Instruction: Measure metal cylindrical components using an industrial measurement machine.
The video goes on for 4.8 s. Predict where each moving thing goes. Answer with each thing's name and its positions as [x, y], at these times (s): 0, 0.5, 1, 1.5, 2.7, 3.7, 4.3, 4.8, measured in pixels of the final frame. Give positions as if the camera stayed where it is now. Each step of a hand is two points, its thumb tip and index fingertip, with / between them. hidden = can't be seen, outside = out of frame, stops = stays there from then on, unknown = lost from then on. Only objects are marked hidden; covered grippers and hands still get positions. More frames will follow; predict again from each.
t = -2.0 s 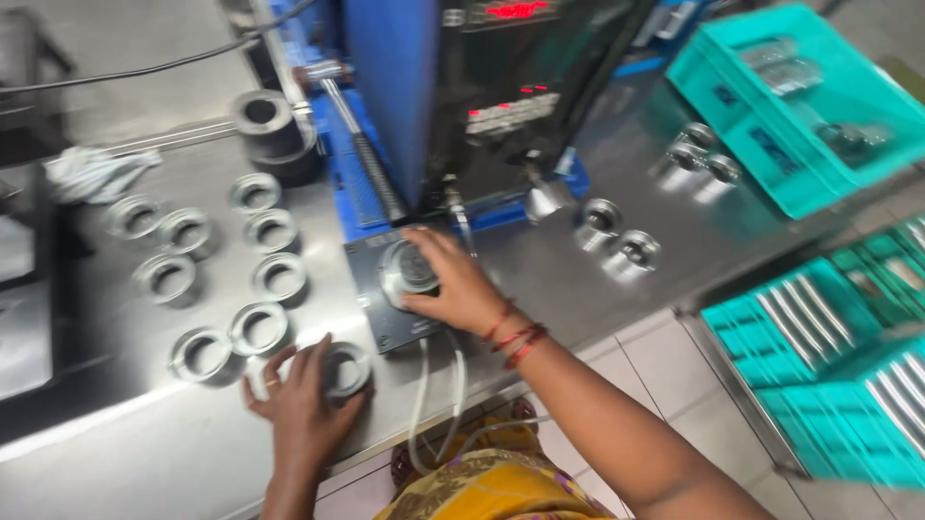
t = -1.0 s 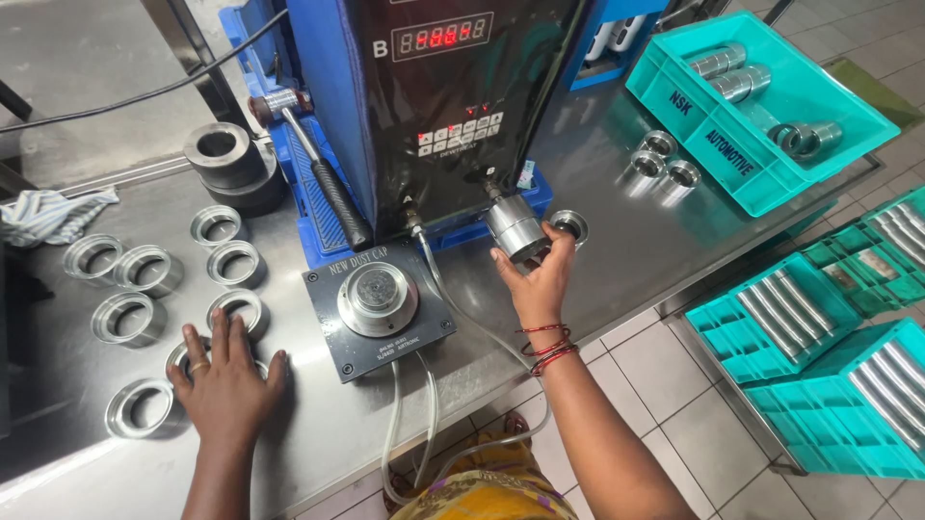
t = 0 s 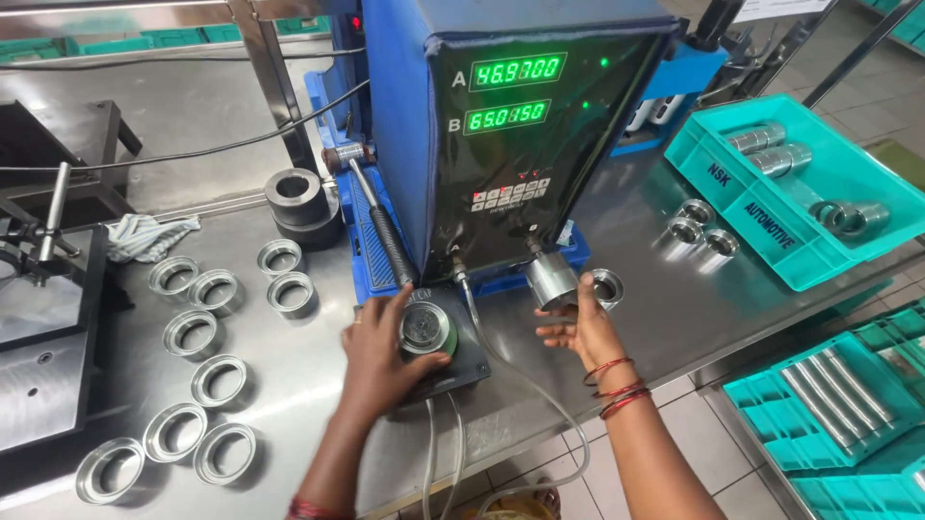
shiny steel ring: [292, 293] [292, 293] [292, 293] [291, 292] [291, 343] stops
shiny steel ring: [423, 328] [433, 330] [320, 339] hidden hidden [265, 389] stops
shiny steel ring: [552, 283] [568, 336] [421, 322] [415, 333] [415, 333] [417, 330] [327, 381] [285, 416]
shiny steel ring: [603, 289] [603, 289] [603, 289] [591, 292] [555, 290] [555, 318] [422, 328] [417, 329]
left hand: [442, 362]/[403, 289] [450, 362]/[420, 279] [354, 351]/[305, 305] [303, 294]/[272, 263] [323, 366]/[308, 339] [436, 355]/[401, 293] [363, 395]/[313, 342] [306, 429]/[288, 395]
right hand: [580, 283]/[564, 287] [573, 324]/[556, 313] [406, 355]/[415, 296] [587, 308]/[609, 283] [534, 304]/[576, 289] [564, 305]/[553, 305] [413, 363]/[419, 295] [493, 347]/[496, 301]

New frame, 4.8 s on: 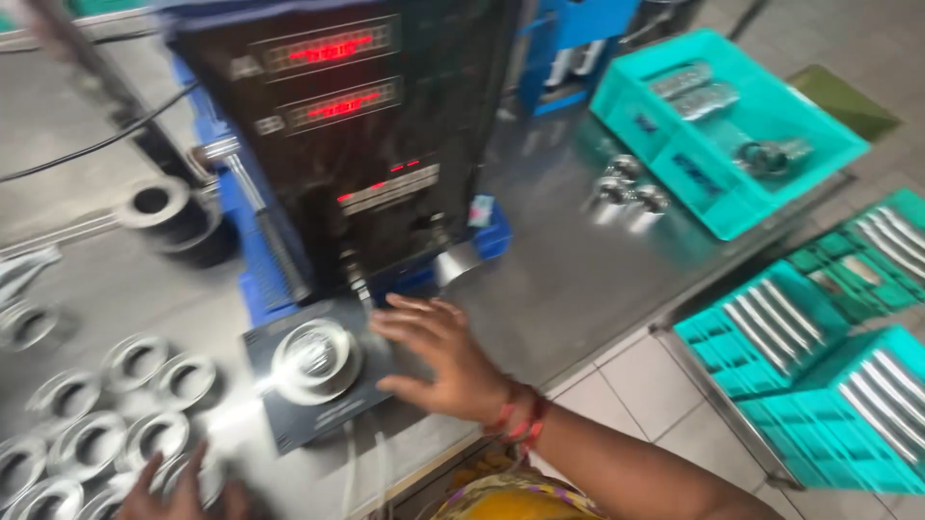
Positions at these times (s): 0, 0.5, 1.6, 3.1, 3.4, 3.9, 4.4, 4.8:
shiny steel ring: [188, 480] [188, 504] stops
shiny steel ring: [314, 355] [314, 355] [314, 355] [323, 360] [239, 353] [253, 432] [231, 429] [231, 429]
shiny steel ring: [610, 198] [597, 199] [497, 302] [492, 327] [349, 357] [322, 362] stops
shiny steel ring: [645, 207] [645, 207] [645, 207] [645, 207] [645, 207] [645, 207] [513, 307] [473, 276]
right hand: [395, 369]/[390, 318] [597, 206]/[615, 183] [480, 328]/[512, 287] [494, 326]/[487, 314] [332, 408]/[324, 323] [421, 344]/[434, 284] [496, 331]/[521, 286] [447, 303]/[496, 269]

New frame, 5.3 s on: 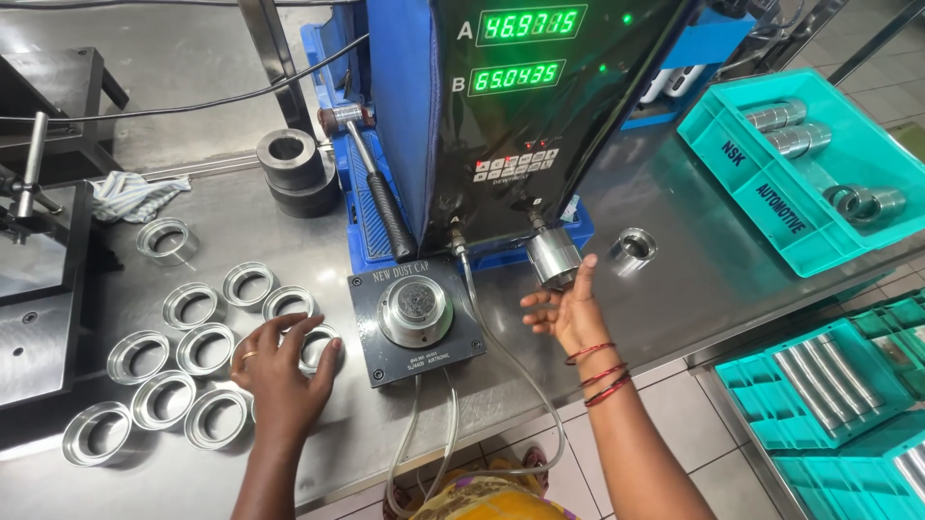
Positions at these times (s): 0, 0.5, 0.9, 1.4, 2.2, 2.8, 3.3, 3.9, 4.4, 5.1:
shiny steel ring: [140, 357] [140, 357] [140, 357] [140, 357] [140, 357] [83, 413] stops
shiny steel ring: [249, 285] [249, 285] [249, 285] [249, 285] [249, 285] [167, 299] [181, 301] stops
shiny steel ring: [207, 350] [207, 350] [207, 350] [207, 350] [207, 350] [135, 351] stops
shiny steel ring: [163, 399] [163, 399] [163, 399] [163, 399] [163, 399] [147, 401] stops
shiny steel ring: [97, 433] [97, 433] [97, 433] [97, 433] [97, 433] [20, 452] [15, 460] [9, 469] stops
shiny steel ring: [218, 417] [218, 417] [218, 417] [218, 417] [218, 417] [104, 477] [122, 481] stops
shiny steel ring: [259, 357] [259, 357] [259, 357] [259, 357] [251, 352] [196, 344] stops
shiny steel ring: [278, 404] [278, 404] [278, 404] [278, 404] [270, 406] [229, 435] [191, 463] stops
shiny steel ring: [318, 351] [318, 351] [318, 351] [317, 346] [314, 338] [222, 386] [210, 398] stops
shiny steel ring: [416, 305] [415, 306] [418, 302] [317, 370] [337, 384] [250, 443] stops
shiny steel ring: [555, 259] [553, 262] [566, 323] [409, 306] stops
shiny steel ring: [632, 250] [632, 250] [632, 250] [632, 250] [627, 251] [604, 290] [550, 264] [558, 257] [551, 257] [560, 259]
left hand: [337, 348]/[322, 323] [405, 327]/[373, 288] [435, 328]/[395, 263] [360, 383]/[300, 343] [353, 345]/[313, 303] [249, 396]/[221, 359] [304, 389]/[305, 370] [321, 375]/[323, 359] [404, 344]/[349, 288] [435, 327]/[397, 264]
right hand: [579, 266]/[556, 274] [573, 260]/[563, 258] [575, 312]/[562, 301] [399, 333]/[410, 270] [611, 264]/[634, 236] [587, 305]/[626, 263] [530, 292]/[578, 267] [579, 265]/[561, 266] [551, 262]/[566, 253] [553, 260]/[576, 259]

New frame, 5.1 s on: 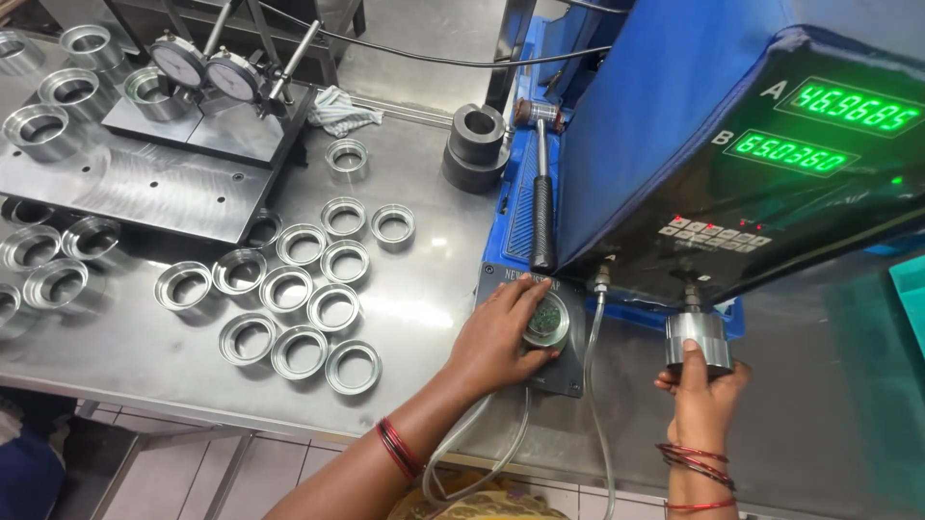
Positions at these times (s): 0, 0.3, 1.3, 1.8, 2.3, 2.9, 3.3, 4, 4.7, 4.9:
shiny steel ring: [543, 319] [548, 315] [399, 275] [399, 275] [399, 275] [399, 275] [399, 275] hidden hidden hidden
shiny steel ring: [697, 347] [690, 397] [549, 322] [544, 326] [544, 324] [528, 309] [433, 325] hidden hidden hidden
left hand: [552, 354]/[545, 278] [561, 350]/[551, 272] [570, 368]/[559, 280] [480, 300]/[457, 261] [596, 365]/[542, 286] [571, 337]/[545, 272] [467, 343]/[444, 299] [613, 251]/[624, 230] outside outside
right hand: [691, 345]/[715, 355] [700, 404]/[696, 372] [597, 393]/[637, 337] [759, 482]/[752, 455] [766, 492]/[762, 468] [720, 421]/[719, 396] [665, 372]/[666, 342] outside outside outside

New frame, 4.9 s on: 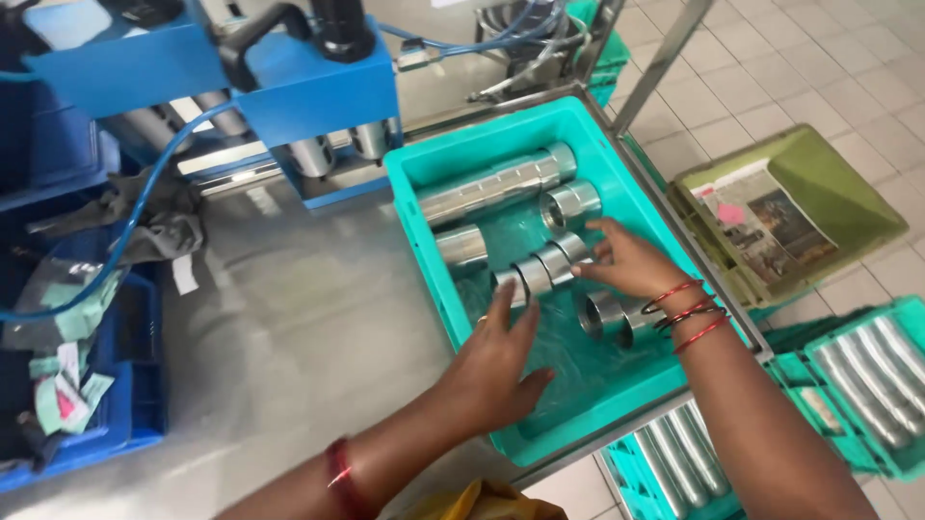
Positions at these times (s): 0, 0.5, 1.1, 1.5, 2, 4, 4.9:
shiny steel ring: [510, 286] [446, 316] [362, 355] [300, 384] [260, 425] [324, 391] [324, 391]
shiny steel ring: [535, 274] [494, 313] [430, 374] [373, 427] [250, 402] stops
shiny steel ring: [567, 256] [568, 269] [585, 256] [408, 390] [338, 368] [311, 356] [311, 356]
left hand: [548, 376]/[536, 303] [591, 305]/[517, 277] [574, 298]/[564, 249] [230, 354]/[267, 338] [255, 458]/[224, 399] [577, 287]/[557, 242] [267, 433]/[254, 408]
right hand: [576, 275]/[583, 223] [554, 289]/[546, 263] [579, 273]/[567, 243] [412, 434]/[375, 395] [335, 417]/[311, 400] [604, 214]/[585, 184] [406, 453]/[377, 430]

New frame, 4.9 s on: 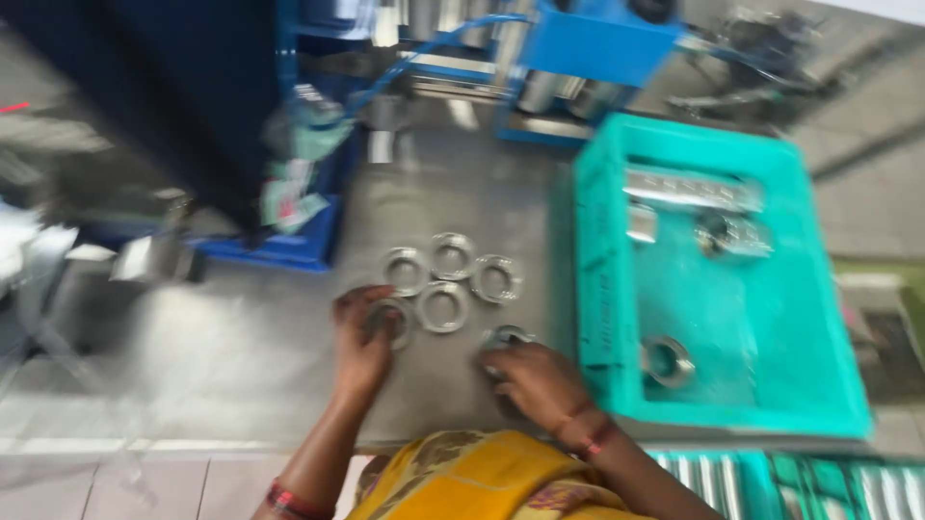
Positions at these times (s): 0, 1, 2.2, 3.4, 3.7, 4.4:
shiny steel ring: [386, 322] [428, 342] stops
shiny steel ring: [507, 347] [485, 310] stops
shiny steel ring: hidden hidden [397, 388] [347, 306] stops
shiny steel ring: [666, 361] hidden hidden [365, 365] [361, 389] hidden
shiny steel ring: [640, 222] [640, 222] [640, 222] [640, 222] [610, 220] [626, 300]
right hand: [501, 390]/[483, 359] [578, 333]/[565, 303] [536, 309]/[539, 274] [653, 262]/[664, 230] [617, 225]/[621, 203] [658, 306]/[639, 239]

